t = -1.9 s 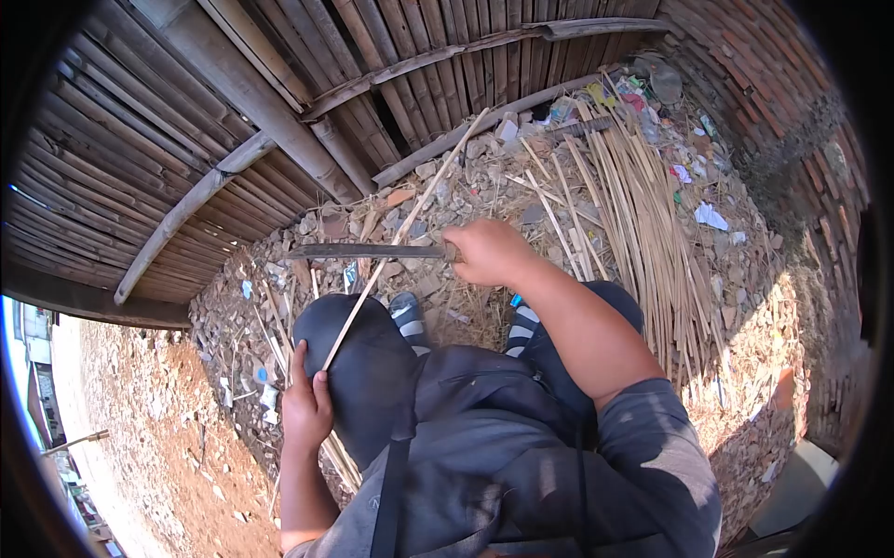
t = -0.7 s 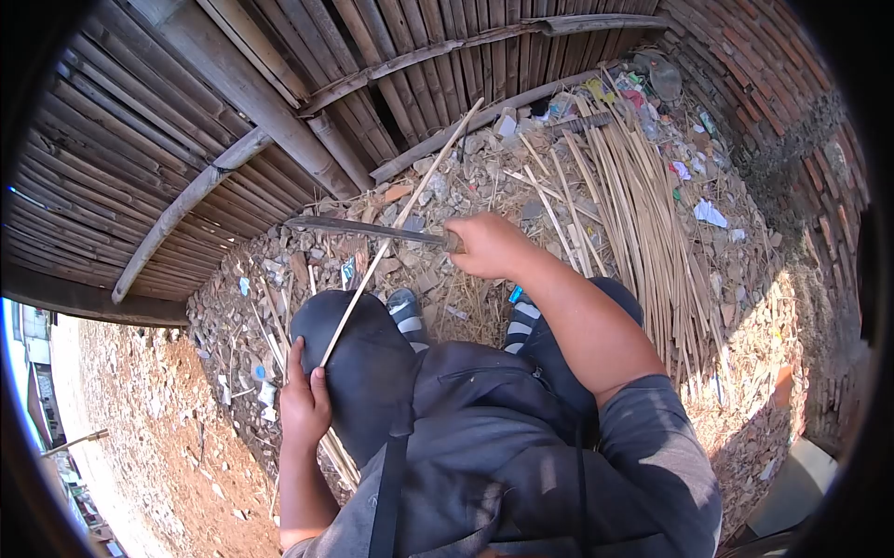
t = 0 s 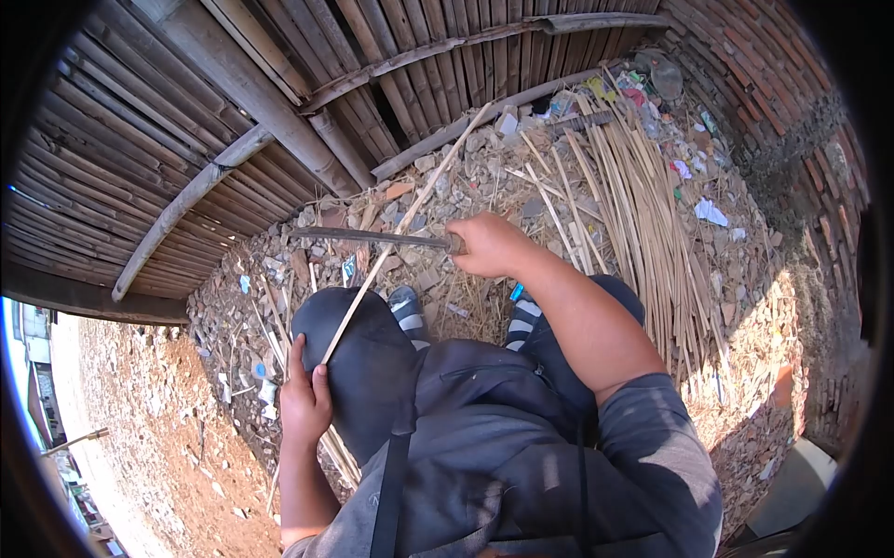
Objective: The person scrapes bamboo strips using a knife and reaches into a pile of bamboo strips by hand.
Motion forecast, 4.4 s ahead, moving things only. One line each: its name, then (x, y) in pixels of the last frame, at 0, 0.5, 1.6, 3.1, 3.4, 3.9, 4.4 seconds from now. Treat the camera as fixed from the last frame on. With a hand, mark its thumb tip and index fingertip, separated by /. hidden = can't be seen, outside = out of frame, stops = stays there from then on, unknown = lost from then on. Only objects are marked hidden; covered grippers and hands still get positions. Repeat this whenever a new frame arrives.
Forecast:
long dark-bladed knife: (386, 237) (388, 237) (390, 239) (402, 228) (403, 228) (389, 250) (412, 193)
right hand: (459, 258)/(451, 241) (458, 260)/(453, 242) (457, 261)/(454, 237) (477, 253)/(467, 229) (475, 243)/(465, 220) (470, 257)/(460, 238) (478, 233)/(475, 206)

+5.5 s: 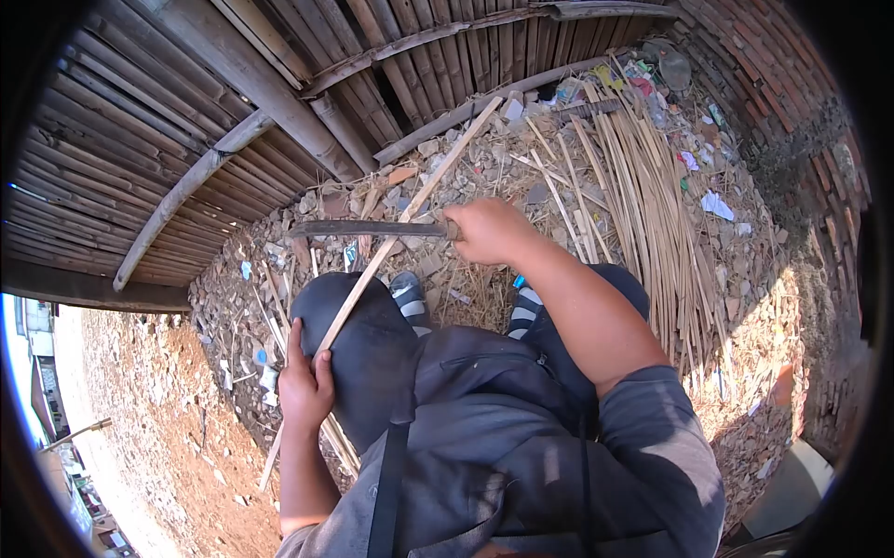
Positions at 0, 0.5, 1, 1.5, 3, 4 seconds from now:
long dark-bladed knife: (386, 229) (390, 209) (384, 226) (384, 225) (394, 220) (410, 185)
right hand: (463, 243)/(454, 222) (467, 235)/(461, 218) (460, 245)/(454, 225) (460, 247)/(454, 226) (476, 237)/(464, 216) (480, 222)/(474, 196)

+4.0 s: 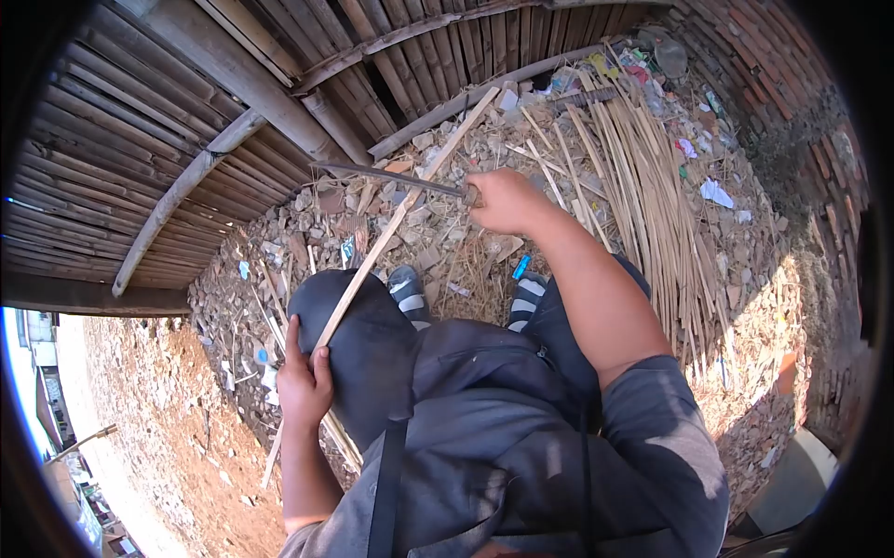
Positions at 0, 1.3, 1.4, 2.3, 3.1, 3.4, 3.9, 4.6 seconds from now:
long dark-bladed knife: (404, 179) (392, 211) (393, 206) (391, 205) (390, 204) (390, 205) (398, 201) (414, 179)
right hand: (476, 214)/(470, 188) (471, 231)/(456, 210) (470, 230)/(458, 207) (470, 231)/(459, 209) (468, 232)/(456, 208) (465, 231)/(455, 205) (478, 225)/(469, 203) (477, 212)/(472, 184)

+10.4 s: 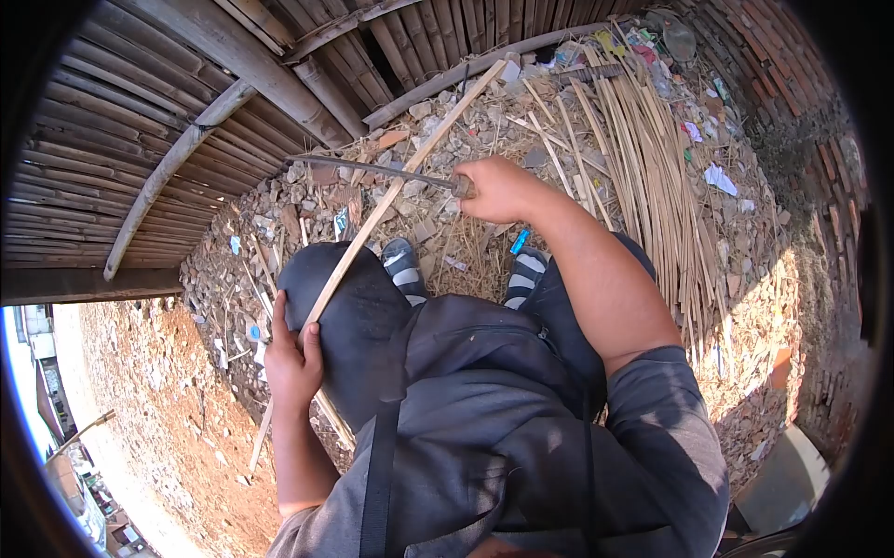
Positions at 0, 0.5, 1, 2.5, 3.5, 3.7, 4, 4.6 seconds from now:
long dark-bladed knife: (387, 170) (398, 175) (386, 184) (402, 155) stops
right hand: (465, 204)/(457, 181) (487, 202)/(476, 173) (479, 206)/(461, 182) (478, 193)/(473, 168) stops

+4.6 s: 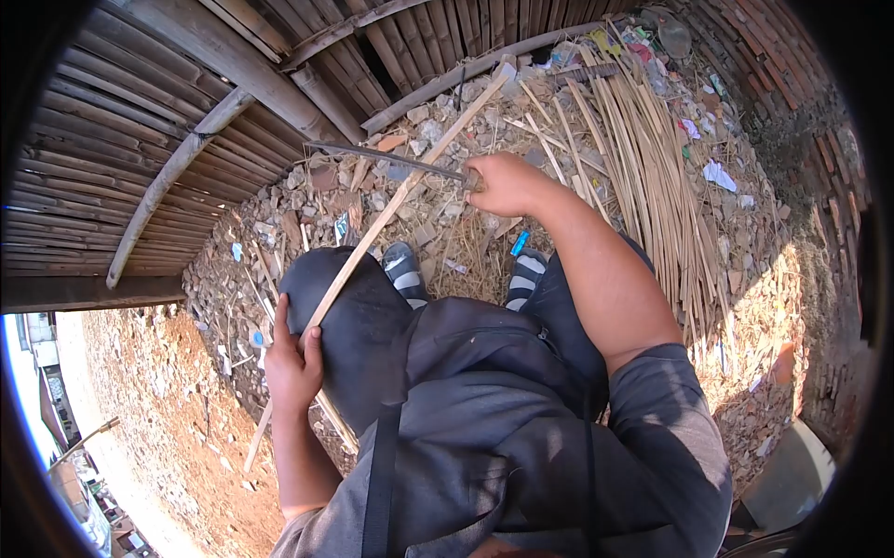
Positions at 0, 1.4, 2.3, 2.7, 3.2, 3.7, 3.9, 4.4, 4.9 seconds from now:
long dark-bladed knife: (401, 160) (398, 174) (431, 144) (420, 152) (404, 170) (412, 155) stops
right hand: (473, 201)/(470, 171) (476, 203)/(470, 176) (498, 183)/(496, 156) (495, 184)/(486, 161) (481, 198)/(475, 170) (488, 193)/(482, 170) stops

